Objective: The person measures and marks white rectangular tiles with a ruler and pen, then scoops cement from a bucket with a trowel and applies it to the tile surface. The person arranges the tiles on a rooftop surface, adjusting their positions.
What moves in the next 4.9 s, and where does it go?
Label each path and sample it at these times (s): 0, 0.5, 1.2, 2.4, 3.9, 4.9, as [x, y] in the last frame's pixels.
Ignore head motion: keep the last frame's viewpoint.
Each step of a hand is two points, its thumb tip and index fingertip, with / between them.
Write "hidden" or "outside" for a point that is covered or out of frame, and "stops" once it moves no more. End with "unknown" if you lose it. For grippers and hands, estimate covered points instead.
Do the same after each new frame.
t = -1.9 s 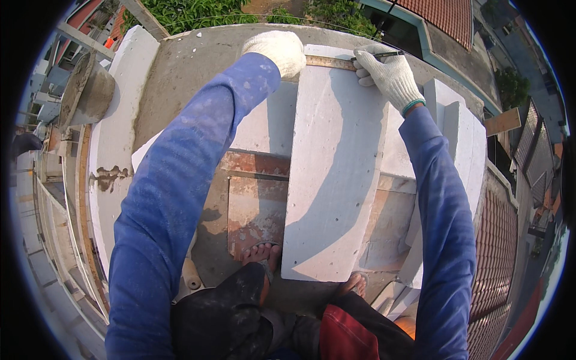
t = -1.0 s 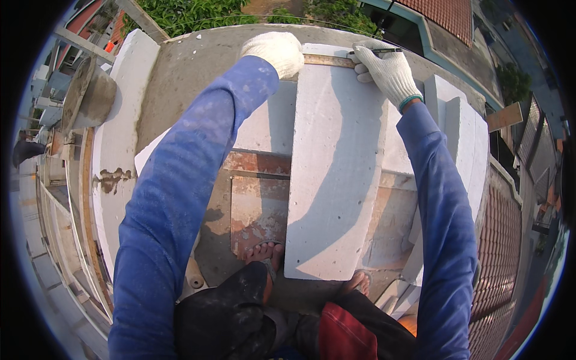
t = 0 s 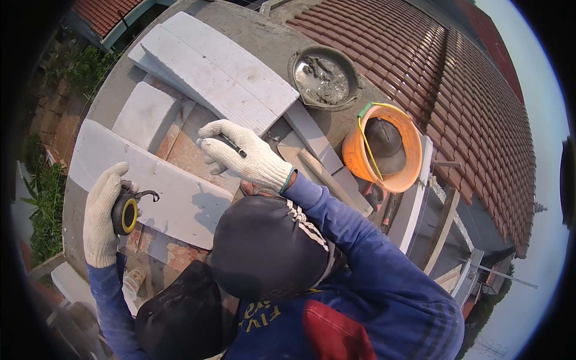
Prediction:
tape measure: [126, 213] [221, 152] hidden hidden hidden hidden
black pen: [231, 145] [245, 144] hidden hidden hidden hidden
plain white rectangular block: [148, 184] [148, 184] [148, 184] [138, 183] [120, 181] [120, 181]
white rectangular block with a marked line: [219, 74] [219, 74] [219, 74] [219, 74] [217, 70] [208, 101]
left hand: [111, 176]/[123, 165] [211, 123]/[203, 105] [147, 152]/[151, 150] [141, 214]/[158, 215] [146, 126]/[145, 128] [190, 131]/[206, 133]
right hand: [203, 148]/[203, 134] [224, 155]/[218, 125] [373, 151]/[385, 146] [190, 188]/[189, 166] [253, 65]/[265, 53] [279, 145]/[282, 138]

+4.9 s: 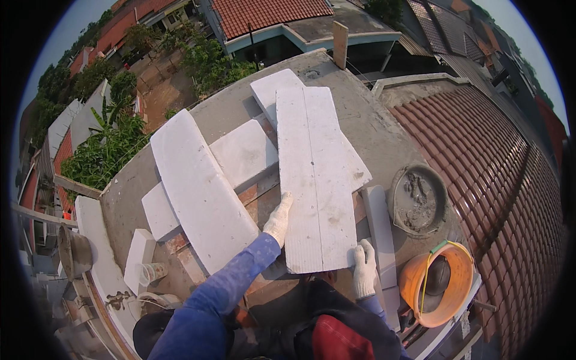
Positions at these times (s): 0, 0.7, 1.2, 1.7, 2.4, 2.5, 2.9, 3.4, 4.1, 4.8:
black pen: hidden hidden [369, 261] [350, 264] [340, 261] hidden hidden hidden hidden hidden
white rectangular block with a marked line: [313, 175] [319, 169] [325, 164] stops
pointed trowel with wooden handle: hidden hidden hidden hidden hidden hidden [178, 321] [178, 321] [168, 324] [108, 268]
left hand: [286, 194]/[297, 200] [294, 181]/[306, 190] [290, 165]/[289, 175] [218, 122]/[214, 127] [158, 181]/[168, 173] [135, 185]/[150, 170] [78, 336]/[75, 312] [225, 353]/[235, 350] [250, 355]/[258, 359] [211, 346]/[220, 339]
right hand: [356, 248]/[361, 241] [362, 231]/[364, 232] [353, 260]/[368, 251] [341, 279]/[343, 268] [376, 319]/[378, 317] [379, 316]/[379, 314] [399, 220]/[399, 205] [160, 304]/[162, 285] [167, 321]/[166, 305] [135, 283]/[134, 264]

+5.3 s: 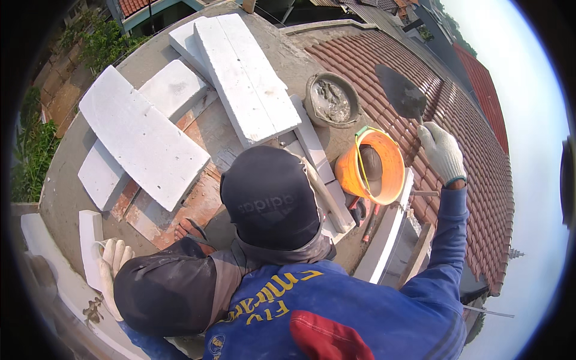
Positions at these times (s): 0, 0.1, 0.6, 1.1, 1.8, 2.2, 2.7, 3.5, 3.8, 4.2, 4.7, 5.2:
pointed trowel with wooden handle: [404, 95] [399, 127] [355, 104] [351, 105] [350, 88] [354, 103] [325, 103] [347, 110] [339, 110] [329, 107] [329, 110] [306, 57]
left hand: [98, 261]/[109, 244] [82, 224]/[96, 208] [98, 143]/[103, 141] [122, 115]/[123, 117] [145, 110]/[144, 114] [139, 123]/[139, 124] [141, 125]/[141, 126] [141, 122]/[140, 124] [146, 120]/[145, 122] [160, 105]/[157, 105] [178, 81]/[163, 77] [173, 70]/[153, 80]
right hand: [419, 127]/[420, 129] [409, 147]/[412, 151] [360, 114]/[366, 116] [355, 114]/[360, 127] [353, 110]/[359, 116] [361, 115]/[367, 127] [333, 108]/[333, 122] [356, 119]/[362, 131] [345, 115]/[350, 131] [338, 109]/[338, 125] [337, 114]/[332, 126] [322, 68]/[316, 80]

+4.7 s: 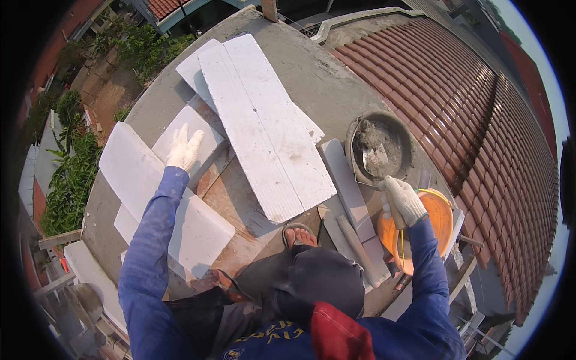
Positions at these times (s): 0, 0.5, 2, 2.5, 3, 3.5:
pointed trowel with wooden handle: [379, 166] [349, 98] [264, 31] [259, 23] [254, 36] [279, 29]
left hand: [197, 135]/[181, 126] [192, 115]/[173, 127] [200, 120]/[176, 131] stops
right hand: [386, 177]/[380, 188] [369, 122]/[362, 135] [273, 32]/[272, 40] [253, 32]/[262, 34] [267, 42]/[273, 45] [284, 43]/[291, 41]

